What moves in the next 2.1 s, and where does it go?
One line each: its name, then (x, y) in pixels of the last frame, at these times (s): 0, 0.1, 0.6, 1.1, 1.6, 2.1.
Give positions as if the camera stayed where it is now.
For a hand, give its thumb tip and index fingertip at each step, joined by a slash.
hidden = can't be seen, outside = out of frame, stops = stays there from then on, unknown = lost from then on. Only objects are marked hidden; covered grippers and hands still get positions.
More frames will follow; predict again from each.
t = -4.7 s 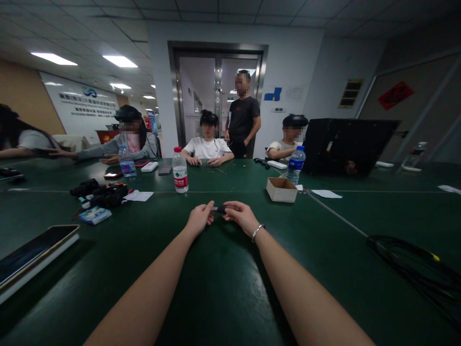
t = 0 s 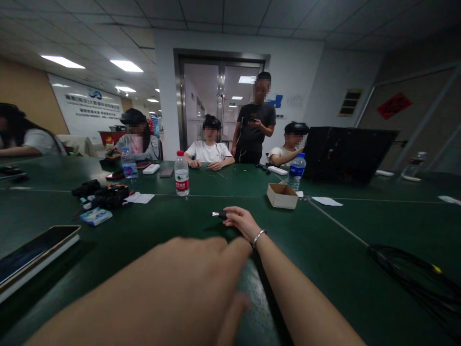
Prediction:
left hand: (242, 269)/(233, 238) (234, 235)/(223, 220) (215, 212)/(217, 212) (219, 216)/(217, 215) (217, 213)/(216, 218) (215, 212)/(215, 219)

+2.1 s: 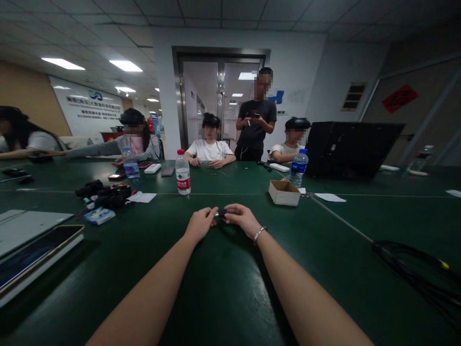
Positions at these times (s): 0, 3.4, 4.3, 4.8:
small black USB card reader: (222, 212) (205, 226) (224, 213) (224, 211)
left hand: (217, 210)/(217, 217) (206, 218)/(206, 220) (222, 208)/(220, 211) (222, 209)/(219, 210)

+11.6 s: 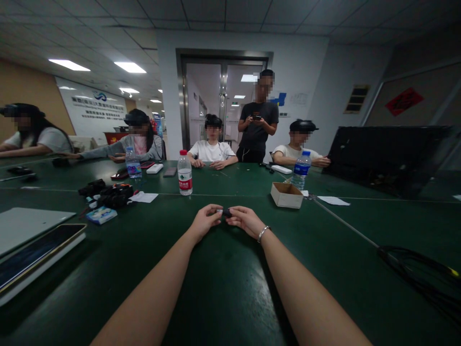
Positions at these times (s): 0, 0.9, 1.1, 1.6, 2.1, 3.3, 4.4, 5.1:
left hand: (224, 214)/(223, 208) (222, 207)/(221, 219) (222, 206)/(220, 220) (219, 205)/(219, 222) (223, 207)/(221, 218) (222, 208)/(220, 217) (226, 212)/(222, 210) (225, 214)/(222, 211)

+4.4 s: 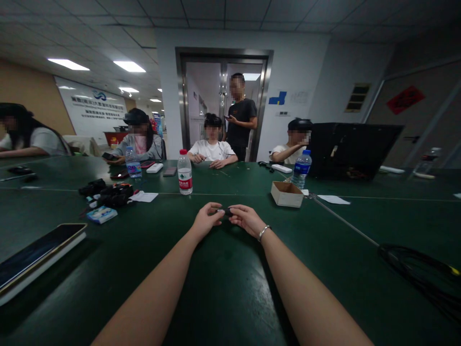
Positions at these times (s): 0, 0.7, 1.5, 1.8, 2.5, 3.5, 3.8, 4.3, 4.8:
left hand: (226, 212)/(222, 209) (225, 213)/(222, 210) (221, 205)/(220, 220) (224, 212)/(222, 206) (221, 207)/(220, 215) (224, 210)/(223, 210) (224, 210)/(222, 213) (226, 214)/(224, 208) (225, 213)/(224, 207)

